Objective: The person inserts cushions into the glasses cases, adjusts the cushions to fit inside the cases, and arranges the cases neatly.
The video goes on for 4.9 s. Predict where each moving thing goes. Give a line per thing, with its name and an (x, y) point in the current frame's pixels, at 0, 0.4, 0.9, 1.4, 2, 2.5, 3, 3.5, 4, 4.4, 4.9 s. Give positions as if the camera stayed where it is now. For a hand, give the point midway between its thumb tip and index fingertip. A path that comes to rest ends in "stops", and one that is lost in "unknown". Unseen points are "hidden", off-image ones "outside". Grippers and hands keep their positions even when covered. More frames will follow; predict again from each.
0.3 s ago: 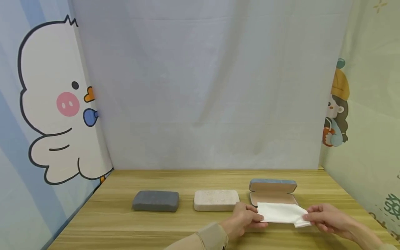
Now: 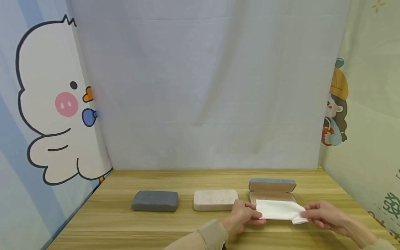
white cloth cushion: (280, 210) (279, 207) (276, 200) (275, 197) (274, 197) (273, 198) stops
left hand: (254, 206) (254, 203) (255, 198) (254, 195) (251, 194) (250, 195) (249, 193) (245, 192) (249, 194) stops
right hand: (297, 210) (295, 206) (290, 198) (289, 195) (284, 195) (282, 196) (282, 194) (284, 194) (285, 191) stops

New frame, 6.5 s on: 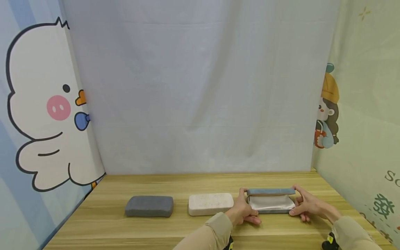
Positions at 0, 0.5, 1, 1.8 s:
left hand: (249, 198) (249, 199) (249, 199) (243, 187)
right hand: (282, 197) (281, 197) (281, 195) (264, 173)

